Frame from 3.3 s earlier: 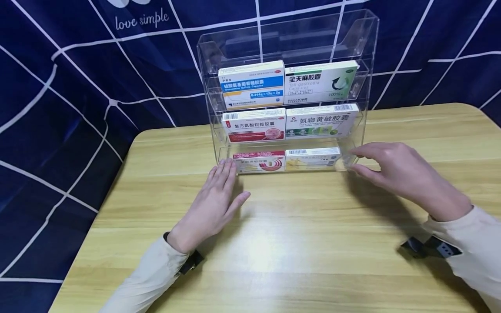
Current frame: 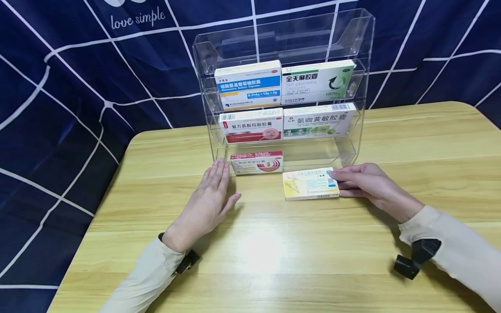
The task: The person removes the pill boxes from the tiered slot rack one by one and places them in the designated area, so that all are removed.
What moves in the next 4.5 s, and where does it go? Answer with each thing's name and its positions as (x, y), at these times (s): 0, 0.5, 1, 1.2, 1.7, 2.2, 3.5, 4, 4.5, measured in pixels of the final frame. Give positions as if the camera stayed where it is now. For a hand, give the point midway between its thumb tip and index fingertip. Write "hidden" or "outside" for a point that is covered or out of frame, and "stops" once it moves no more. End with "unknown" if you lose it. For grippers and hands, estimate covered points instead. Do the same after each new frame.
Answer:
white pill box with magenta rings: (257, 163) (257, 163) (257, 163) (257, 163) (257, 163) (257, 163) (257, 162) (258, 161) (261, 152)
right hand: (339, 176) (344, 174) (346, 177) (337, 176) (307, 178) (300, 161) (287, 158) (289, 155) (294, 146)

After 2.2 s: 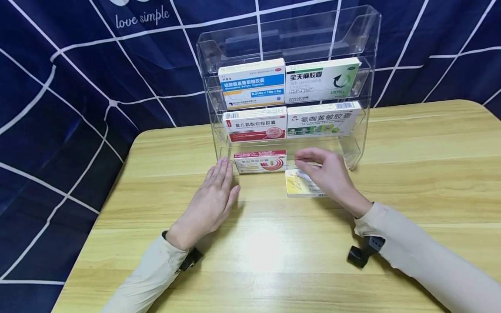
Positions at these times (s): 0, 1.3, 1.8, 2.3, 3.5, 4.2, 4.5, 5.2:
white pill box with magenta rings: (261, 162) (260, 161) (261, 160) (265, 150) (268, 169) (261, 179) (260, 182) (259, 189)
right hand: (304, 159) (291, 157) (293, 154) (298, 145) (297, 160) (290, 172) (288, 174) (271, 191)

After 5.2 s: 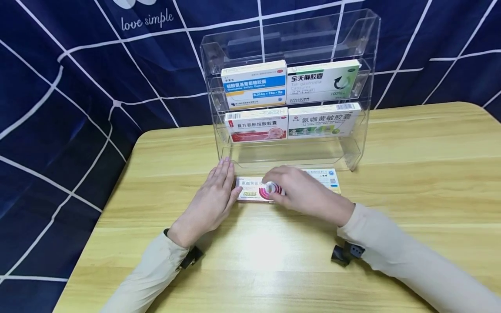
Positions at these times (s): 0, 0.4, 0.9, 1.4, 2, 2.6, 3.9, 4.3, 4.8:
white pill box with green cartoon strip: (324, 121) (324, 121) (324, 121) (324, 121) (324, 121) (324, 121) (323, 121) (325, 118) (331, 112)
right hand: (273, 190) (267, 201) (270, 200) (272, 195) (272, 193) (281, 186) (357, 109) (358, 108) (369, 104)

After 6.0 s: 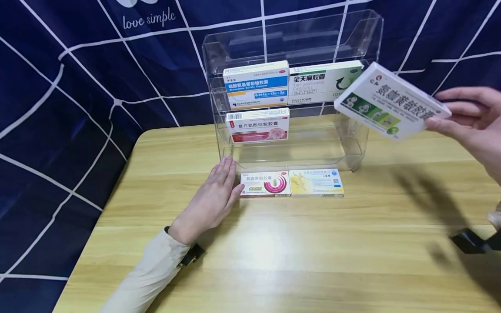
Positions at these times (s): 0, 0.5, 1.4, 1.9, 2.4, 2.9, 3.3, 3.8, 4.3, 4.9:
white pill box with green cartoon strip: (391, 103) (388, 125) (387, 147) (387, 153) (376, 171) (359, 187) (345, 204) (338, 210) (332, 210) (330, 211)
right hand: (443, 108) (438, 136) (442, 151) (439, 155) (430, 166) (406, 181) (388, 195) (378, 199) (372, 198) (364, 199)

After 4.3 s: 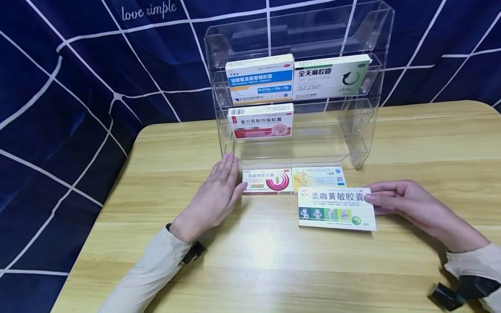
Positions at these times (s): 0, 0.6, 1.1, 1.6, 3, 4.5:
right hand: (377, 197) (368, 198) (367, 195) (366, 196) (358, 156) (310, 122)

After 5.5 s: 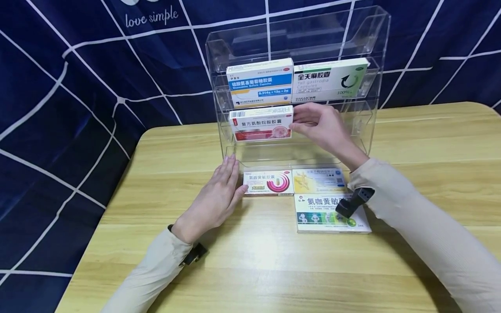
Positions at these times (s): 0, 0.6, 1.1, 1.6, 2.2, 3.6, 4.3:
white pill box with red band: (261, 123) (260, 124) (261, 122) (264, 113) (275, 111) (286, 123) (285, 134)
right hand: (298, 119) (296, 120) (299, 117) (303, 109) (314, 108) (325, 120) (325, 132)

